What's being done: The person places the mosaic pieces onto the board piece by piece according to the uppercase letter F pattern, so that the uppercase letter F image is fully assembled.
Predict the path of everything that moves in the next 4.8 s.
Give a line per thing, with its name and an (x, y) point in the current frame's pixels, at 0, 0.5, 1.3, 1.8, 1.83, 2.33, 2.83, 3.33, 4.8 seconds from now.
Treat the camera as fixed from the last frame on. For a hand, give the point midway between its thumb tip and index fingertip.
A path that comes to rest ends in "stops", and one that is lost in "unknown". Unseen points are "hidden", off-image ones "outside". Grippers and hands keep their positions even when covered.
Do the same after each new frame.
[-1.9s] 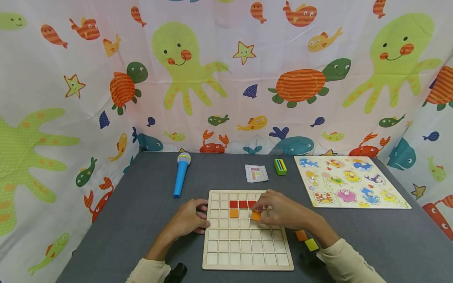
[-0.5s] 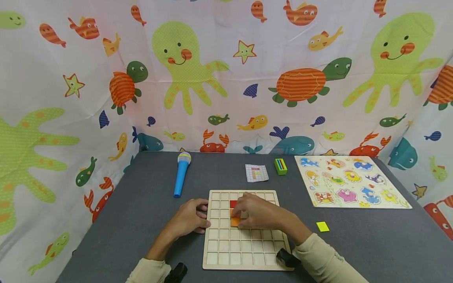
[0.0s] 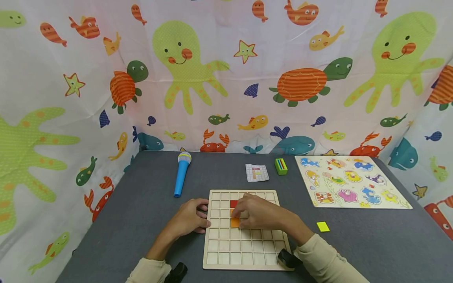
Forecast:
orange square mosaic tile: (302, 237) (302, 237) (302, 237) (302, 237) (302, 237) (301, 235) (301, 231) (301, 229) (259, 226)
right hand: (237, 222) (244, 219) (273, 219) (288, 225) (288, 226) (291, 228) (294, 228) (296, 230) (258, 227)

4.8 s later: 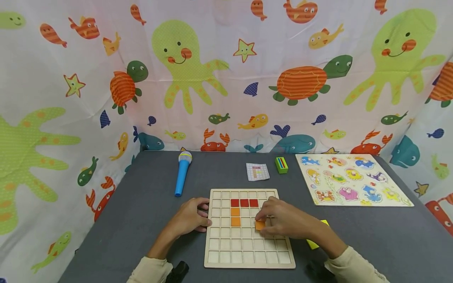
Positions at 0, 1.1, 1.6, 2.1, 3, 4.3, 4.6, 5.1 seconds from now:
orange square mosaic tile: (260, 225) (238, 229) (236, 231) stops
right hand: (258, 226) (238, 230) (236, 231) (236, 232) (267, 226) (321, 242) (327, 246) (331, 250)

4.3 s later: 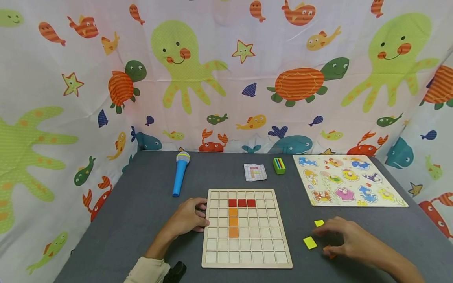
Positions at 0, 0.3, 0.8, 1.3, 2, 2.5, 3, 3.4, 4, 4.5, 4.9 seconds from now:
orange square mosaic tile: (331, 253) (329, 251) (331, 253) (330, 250) (310, 241) (290, 237) (269, 236) (252, 236) (240, 239) (235, 242) (234, 243)
right hand: (318, 242) (324, 246) (328, 250) (327, 249) (307, 241) (286, 237) (267, 237) (251, 237) (239, 241) (234, 244) (234, 245)

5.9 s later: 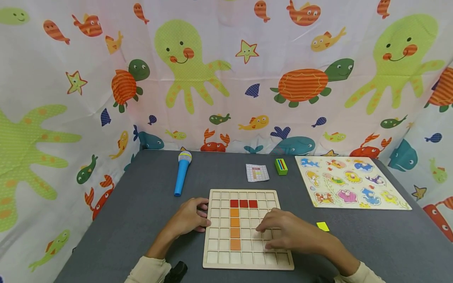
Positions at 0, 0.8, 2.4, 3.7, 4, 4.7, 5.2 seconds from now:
yellow square mosaic tile: (312, 244) (312, 244) (310, 243) (266, 225) (256, 223) (247, 222) (245, 223)
right hand: (261, 239) (296, 239) (306, 244) (265, 225) (257, 222) (247, 222) (246, 222)

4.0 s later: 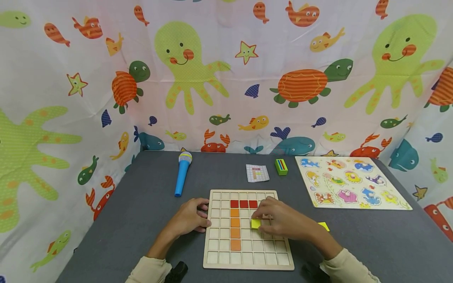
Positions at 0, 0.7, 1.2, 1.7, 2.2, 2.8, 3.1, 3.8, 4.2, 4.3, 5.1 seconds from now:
yellow square mosaic tile: (256, 223) (247, 222) stops
yellow square mosaic tile: (324, 226) (324, 226) (324, 226) (324, 226) (324, 226) (324, 226) (324, 226) (322, 227) (323, 226) (323, 227) (314, 226)
right hand: (257, 223) (247, 222) (246, 223) (248, 222) (262, 220) (286, 219) (298, 220) (316, 227) (319, 227) (320, 227) (311, 227)

